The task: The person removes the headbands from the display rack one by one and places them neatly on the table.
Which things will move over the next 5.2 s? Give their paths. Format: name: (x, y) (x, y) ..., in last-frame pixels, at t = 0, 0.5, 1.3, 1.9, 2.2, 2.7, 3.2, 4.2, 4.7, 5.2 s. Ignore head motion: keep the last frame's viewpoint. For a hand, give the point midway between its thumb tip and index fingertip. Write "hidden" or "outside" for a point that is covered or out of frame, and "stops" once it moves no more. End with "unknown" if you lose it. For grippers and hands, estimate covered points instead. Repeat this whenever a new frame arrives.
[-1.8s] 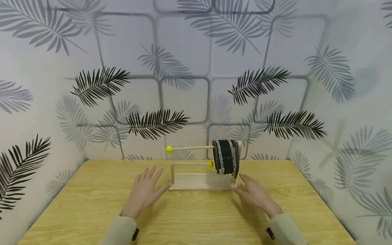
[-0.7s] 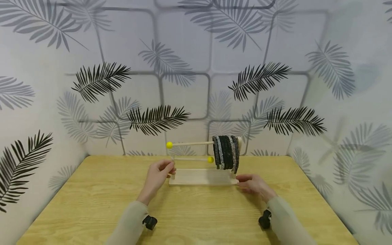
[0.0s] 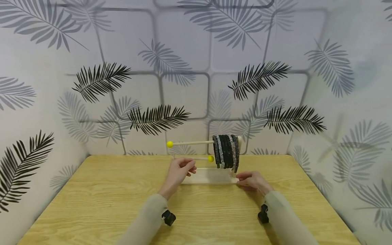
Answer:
dark brown beaded headband: (216, 150) (216, 150) (216, 150) (214, 150) (207, 151) (200, 151) (190, 151) (178, 150) (175, 149) (169, 147)
left hand: (197, 158) (210, 155) (218, 152) (217, 151) (211, 150) (204, 149) (195, 149) (180, 147) (174, 146) (172, 146)

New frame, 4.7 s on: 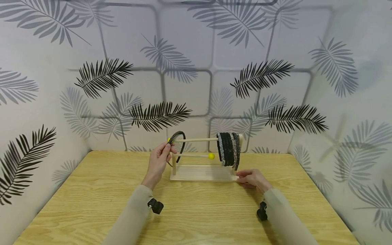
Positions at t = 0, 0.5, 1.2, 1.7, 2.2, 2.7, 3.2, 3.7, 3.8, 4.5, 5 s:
dark brown beaded headband: (176, 146) (171, 144) (162, 146) (151, 150) (147, 153) (144, 157) (137, 159) (132, 159) (131, 159) (123, 163) (117, 165)
left hand: (175, 143) (173, 143) (169, 148) (158, 149) (154, 152) (152, 159) (147, 161) (141, 161) (140, 161) (133, 165) (129, 171)

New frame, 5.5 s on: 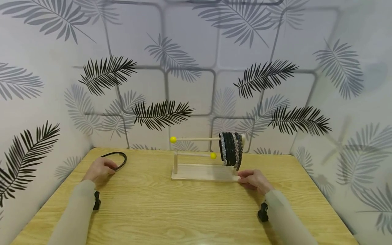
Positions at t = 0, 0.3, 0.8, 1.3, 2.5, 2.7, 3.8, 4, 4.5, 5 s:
dark brown beaded headband: (113, 161) (108, 161) (106, 160) (104, 160) stops
left hand: (123, 167) (120, 166) (115, 165) (114, 165) (128, 153) (135, 151) (169, 148) (175, 150) (188, 154) (197, 154)

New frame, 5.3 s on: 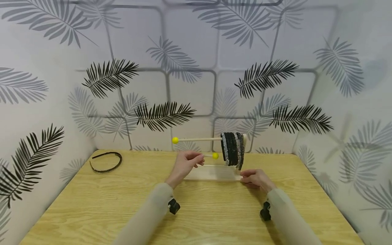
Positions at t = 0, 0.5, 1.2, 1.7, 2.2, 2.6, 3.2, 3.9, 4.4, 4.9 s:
silver-blue beaded headband: (225, 148) (225, 148) (225, 148) (225, 148) (225, 148) (224, 149) (217, 150) (205, 148) (194, 147) (186, 146)
left hand: (205, 153) (212, 155) (222, 151) (226, 151) (226, 150) (226, 150) (220, 148) (206, 145) (195, 142) (185, 140)

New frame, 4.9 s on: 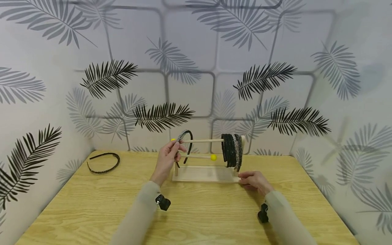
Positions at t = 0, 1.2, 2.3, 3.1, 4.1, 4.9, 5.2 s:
silver-blue beaded headband: (184, 147) (174, 143) (159, 151) (147, 156) (136, 161) (132, 161) (132, 161)
left hand: (183, 141) (174, 139) (166, 150) (159, 155) (153, 161) (150, 162) (149, 162)

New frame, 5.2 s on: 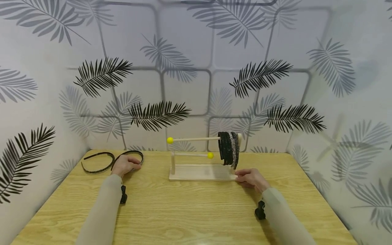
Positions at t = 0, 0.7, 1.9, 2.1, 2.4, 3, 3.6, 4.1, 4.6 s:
left hand: (146, 161) (144, 161) (151, 157) (157, 157) (169, 158) (180, 155) (196, 155) (205, 153) (218, 152)

